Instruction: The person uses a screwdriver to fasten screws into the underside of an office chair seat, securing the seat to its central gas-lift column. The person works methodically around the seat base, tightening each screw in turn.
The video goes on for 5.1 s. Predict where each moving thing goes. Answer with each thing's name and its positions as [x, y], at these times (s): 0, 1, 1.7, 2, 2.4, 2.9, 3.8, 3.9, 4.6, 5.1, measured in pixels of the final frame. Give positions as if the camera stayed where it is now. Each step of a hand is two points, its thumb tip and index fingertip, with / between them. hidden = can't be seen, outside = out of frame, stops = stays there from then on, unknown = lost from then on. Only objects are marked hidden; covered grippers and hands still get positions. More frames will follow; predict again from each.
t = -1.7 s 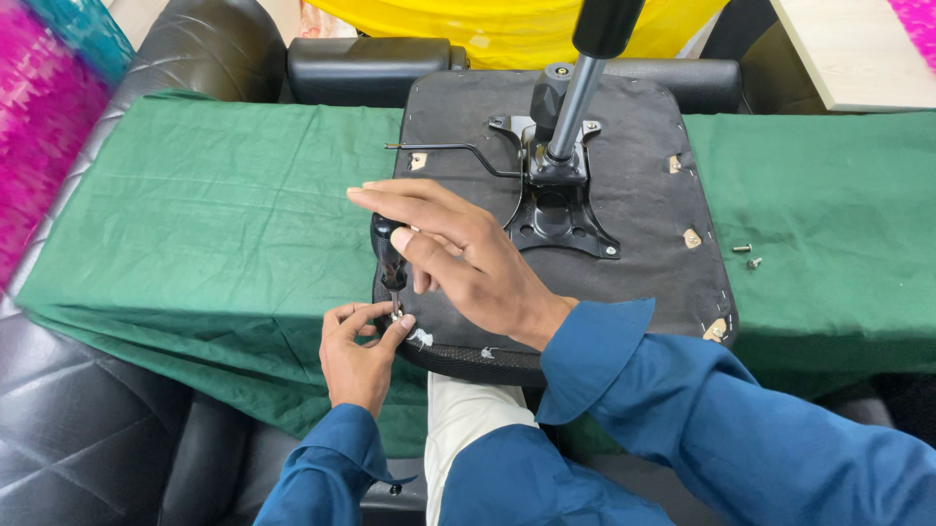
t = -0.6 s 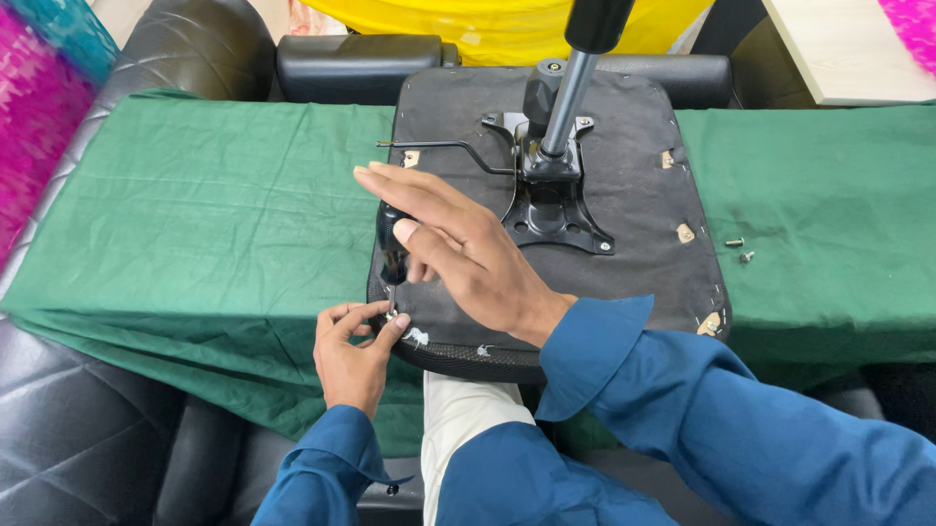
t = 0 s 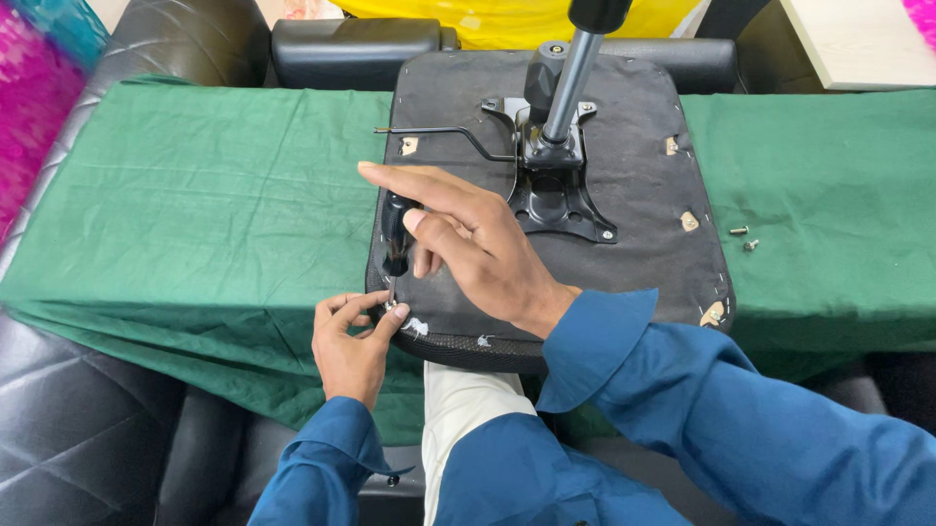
right hand: [405, 221]/[370, 175] [394, 237]/[360, 189] [383, 232]/[357, 197] [405, 228]/[367, 184] [394, 229]/[371, 189] [385, 242]/[363, 196] [403, 233]/[369, 185] [393, 235]/[365, 192] stops

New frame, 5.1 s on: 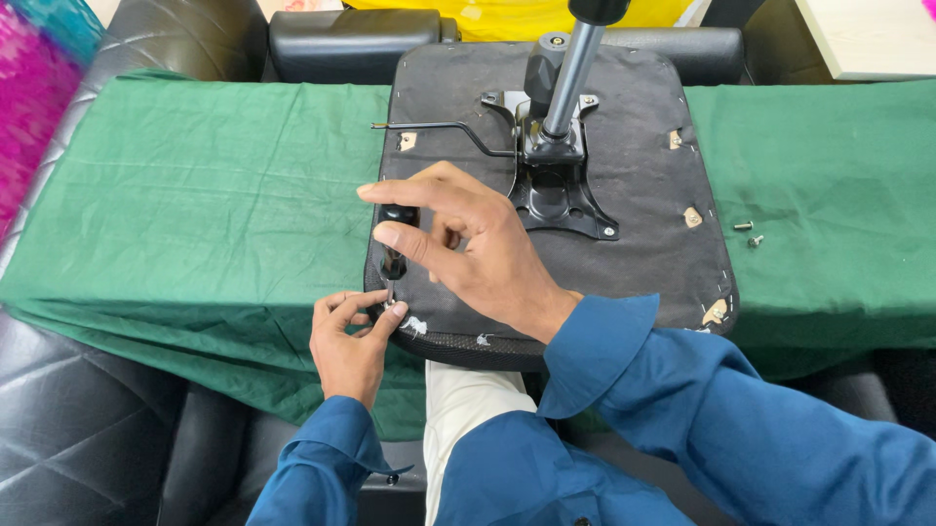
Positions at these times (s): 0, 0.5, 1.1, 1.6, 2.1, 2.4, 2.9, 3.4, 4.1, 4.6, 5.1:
right hand: [387, 237]/[365, 195] [393, 235]/[370, 190] [396, 233]/[374, 194] [398, 237]/[378, 190] [391, 242]/[366, 211] [406, 243]/[375, 199] [400, 235]/[369, 197] [395, 249]/[373, 202] [392, 242]/[366, 191] [406, 240]/[377, 190] [406, 249]/[378, 199]

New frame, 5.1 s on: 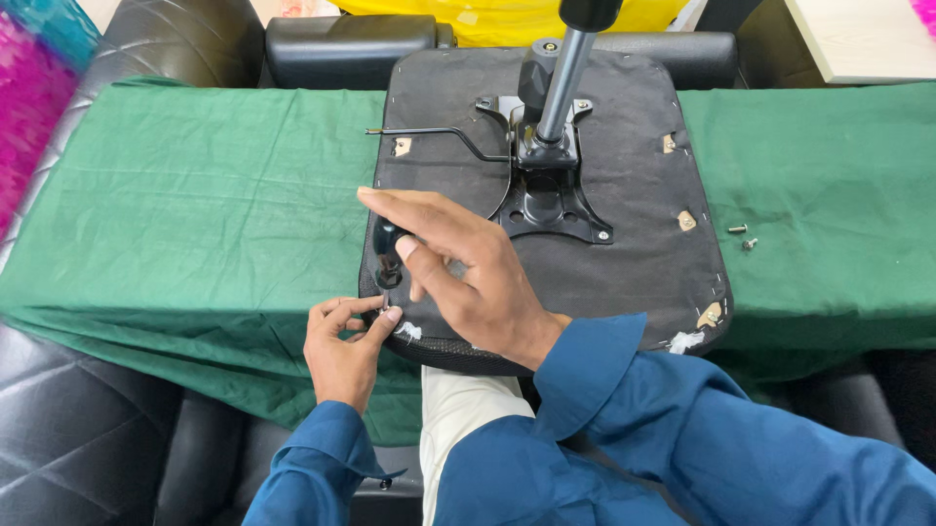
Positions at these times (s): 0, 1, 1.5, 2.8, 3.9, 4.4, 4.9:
right hand: [398, 253]/[370, 203] [388, 249]/[361, 211] [391, 239]/[362, 190] [388, 246]/[362, 201] [390, 248]/[363, 202] [384, 243]/[362, 213] [378, 242]/[361, 212]

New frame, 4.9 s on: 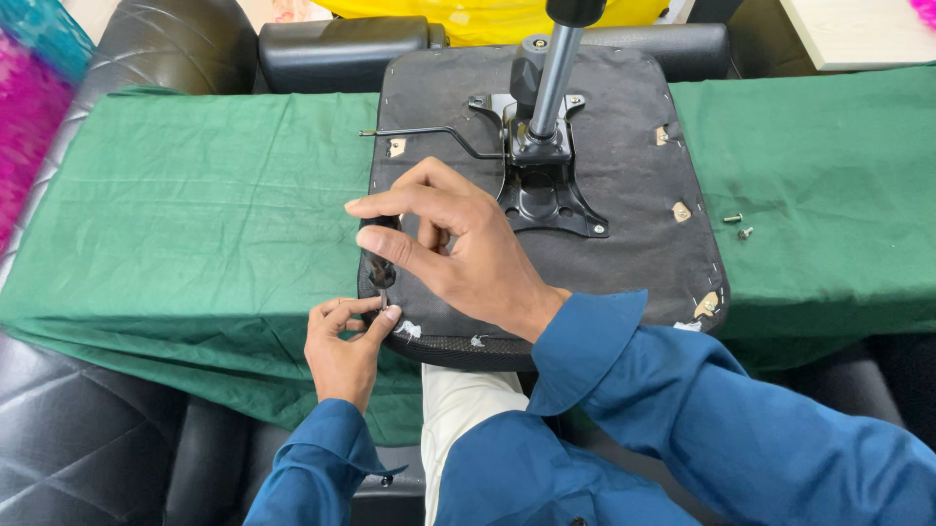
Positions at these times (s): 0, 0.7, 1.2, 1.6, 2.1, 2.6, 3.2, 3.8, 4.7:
right hand: [372, 241]/[354, 211] [375, 245]/[353, 210] [378, 241]/[361, 200] [388, 238]/[373, 204] [375, 253]/[355, 209] [383, 240]/[377, 202] [382, 254]/[353, 208] [380, 256]/[372, 211] [396, 246]/[400, 213]

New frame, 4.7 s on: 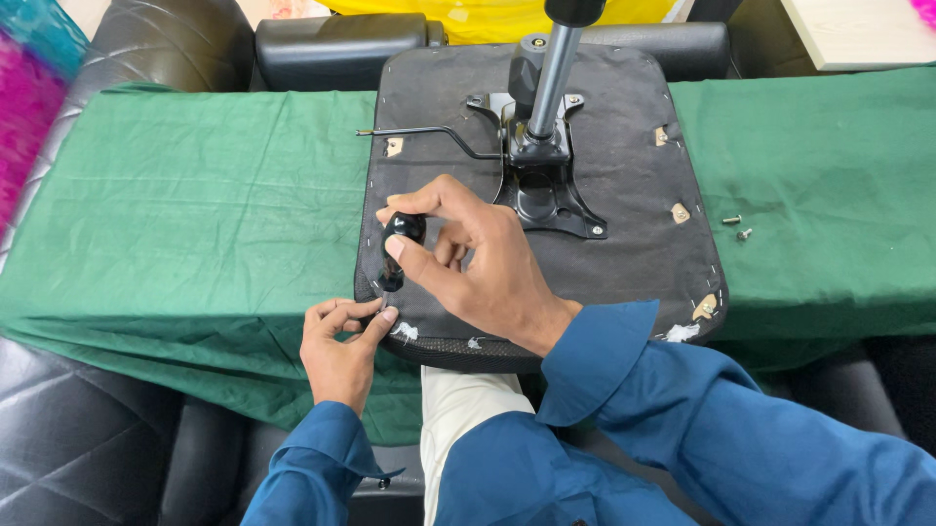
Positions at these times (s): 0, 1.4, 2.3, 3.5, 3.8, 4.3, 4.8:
black-handled screwdriver: [393, 266] [496, 279] [756, 178] [719, 217] stops
small silver screw: [730, 221] [730, 221] [730, 221] [729, 214] [727, 213] [773, 144] [557, 220]
left hand: [392, 316]/[378, 303] [411, 304]/[394, 294] [460, 276]/[436, 246] [464, 271]/[439, 247] [464, 271]/[439, 249] [463, 273]/[438, 248] [545, 275]/[544, 232]
right hand: [393, 248]/[398, 214] [506, 282]/[508, 256] [737, 205]/[752, 185] [745, 232]/[742, 215] [740, 226]/[738, 216] [777, 174]/[775, 163] [558, 245]/[561, 211]

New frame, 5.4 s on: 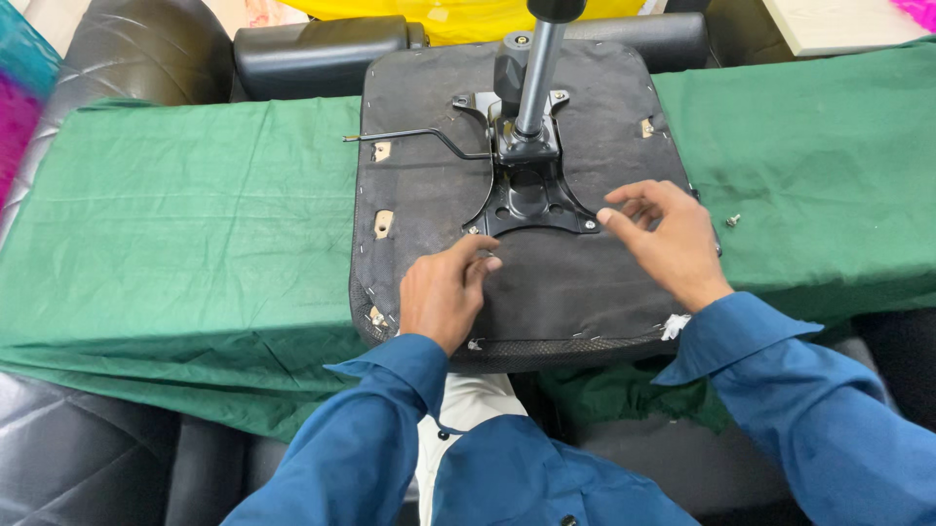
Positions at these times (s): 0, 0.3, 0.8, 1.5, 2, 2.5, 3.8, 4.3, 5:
black-handled screwdriver: [696, 196] [696, 196] [696, 196] [702, 221] [752, 150] [643, 161] [416, 167] [402, 168] [379, 165]
small silver screw: [490, 254] [409, 243] [365, 216] hidden hidden hidden [379, 230] stops
left hand: [493, 262]/[489, 249] [419, 244]/[404, 237] [369, 220]/[359, 210] [385, 225]/[379, 221] [387, 229]/[381, 220] [391, 228]/[384, 219] [389, 237]/[378, 217] stops
right hand: [605, 220]/[613, 204] [704, 211]/[709, 188] [701, 237]/[712, 214] [707, 238]/[718, 216] [808, 167]/[807, 161] [719, 172]/[695, 184] [426, 148]/[431, 94] [398, 163]/[399, 100] [391, 141]/[357, 86]

